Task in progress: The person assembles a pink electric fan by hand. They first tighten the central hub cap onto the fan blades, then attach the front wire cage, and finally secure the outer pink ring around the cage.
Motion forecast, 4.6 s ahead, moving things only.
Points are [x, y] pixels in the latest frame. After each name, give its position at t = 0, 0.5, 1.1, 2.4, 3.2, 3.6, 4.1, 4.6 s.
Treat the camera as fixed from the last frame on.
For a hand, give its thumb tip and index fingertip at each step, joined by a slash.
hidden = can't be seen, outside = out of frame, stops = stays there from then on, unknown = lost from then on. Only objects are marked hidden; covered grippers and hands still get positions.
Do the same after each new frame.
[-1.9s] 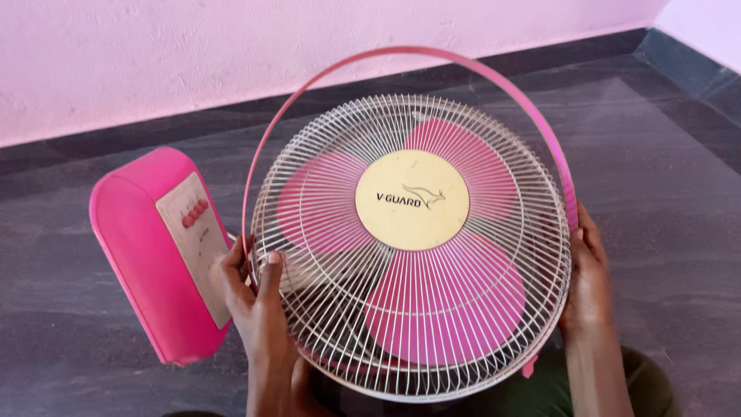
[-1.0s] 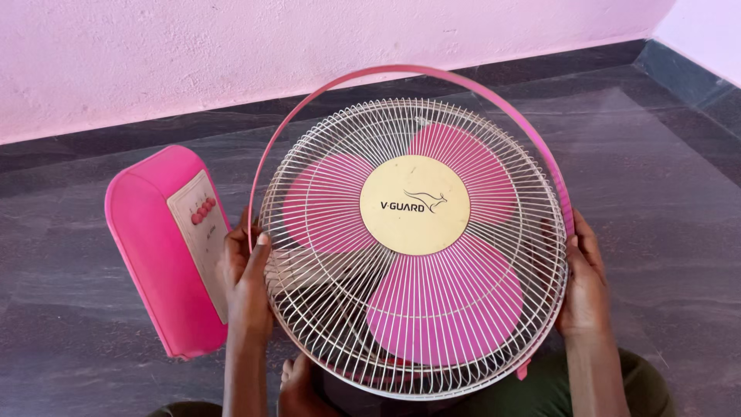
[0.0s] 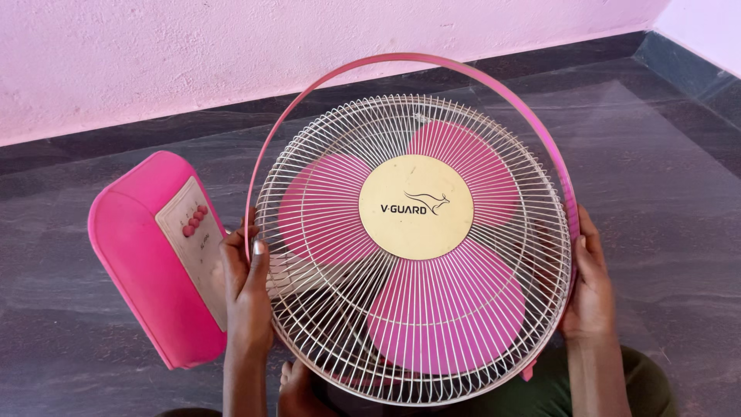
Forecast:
pink table fan with wire cage: [412, 244] [410, 244] [405, 241] [398, 240] stops
pink plastic cage ring: [408, 56] [406, 52] [409, 57] [406, 70] [409, 72] [404, 83] [402, 75] [399, 62]
left hand: [258, 245]/[260, 232] [263, 245]/[261, 230] [256, 241]/[261, 231] [247, 234]/[252, 218] [252, 230]/[250, 219] [252, 229]/[250, 216] [257, 233]/[257, 220] [249, 232]/[250, 217]
right hand: [580, 235]/[574, 207] [575, 238]/[572, 206] [579, 235]/[569, 210] [561, 244]/[563, 206] [562, 242]/[556, 205] [559, 236]/[536, 229] [564, 233]/[538, 228] [564, 233]/[538, 228]

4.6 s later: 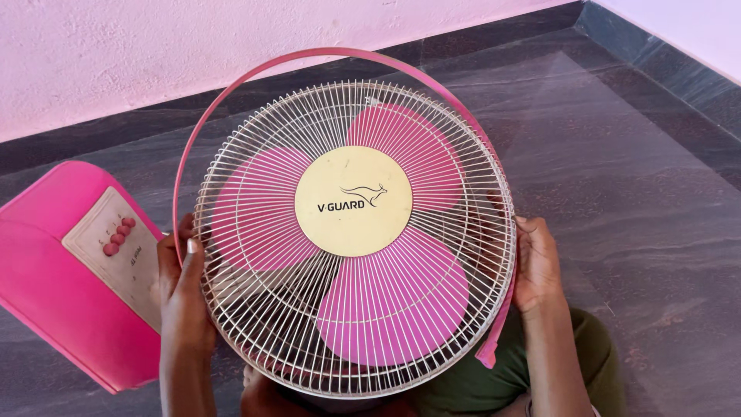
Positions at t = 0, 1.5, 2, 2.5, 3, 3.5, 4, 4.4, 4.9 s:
pink plastic cage ring: [340, 51] [345, 80] [347, 86] [347, 89] [347, 88] [347, 90] [477, 358] stops
left hand: [193, 243]/[194, 227] [183, 239]/[191, 216] [184, 240]/[194, 218] [184, 240]/[196, 221] [185, 239]/[195, 219] [187, 245]/[196, 224] [189, 247]/[198, 229] [188, 253]/[199, 242] [189, 248]/[198, 238]
right hand: [522, 219]/[497, 215] [524, 215]/[516, 192] [523, 219]/[517, 193] [521, 216]/[517, 195] [528, 217]/[516, 195] [525, 219]/[512, 195] [526, 221]/[515, 198] stops

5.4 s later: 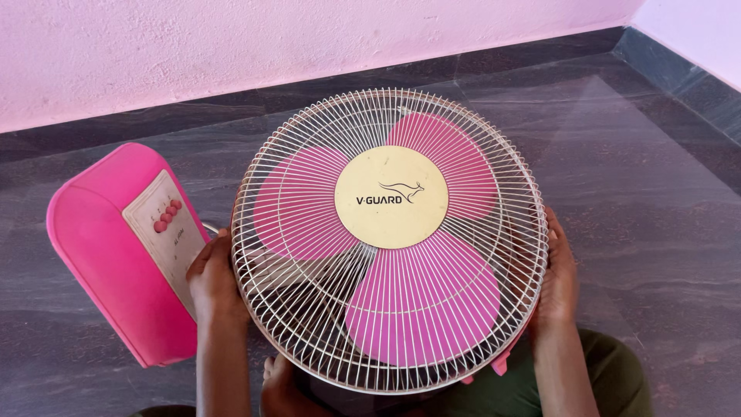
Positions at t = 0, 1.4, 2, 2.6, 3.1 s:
pink plastic cage ring: [500, 364] [492, 364] [489, 357] stops
left hand: [225, 237]/[234, 231] [204, 260]/[235, 242] [215, 269]/[235, 242] [214, 264]/[231, 233] [228, 267]/[228, 245]

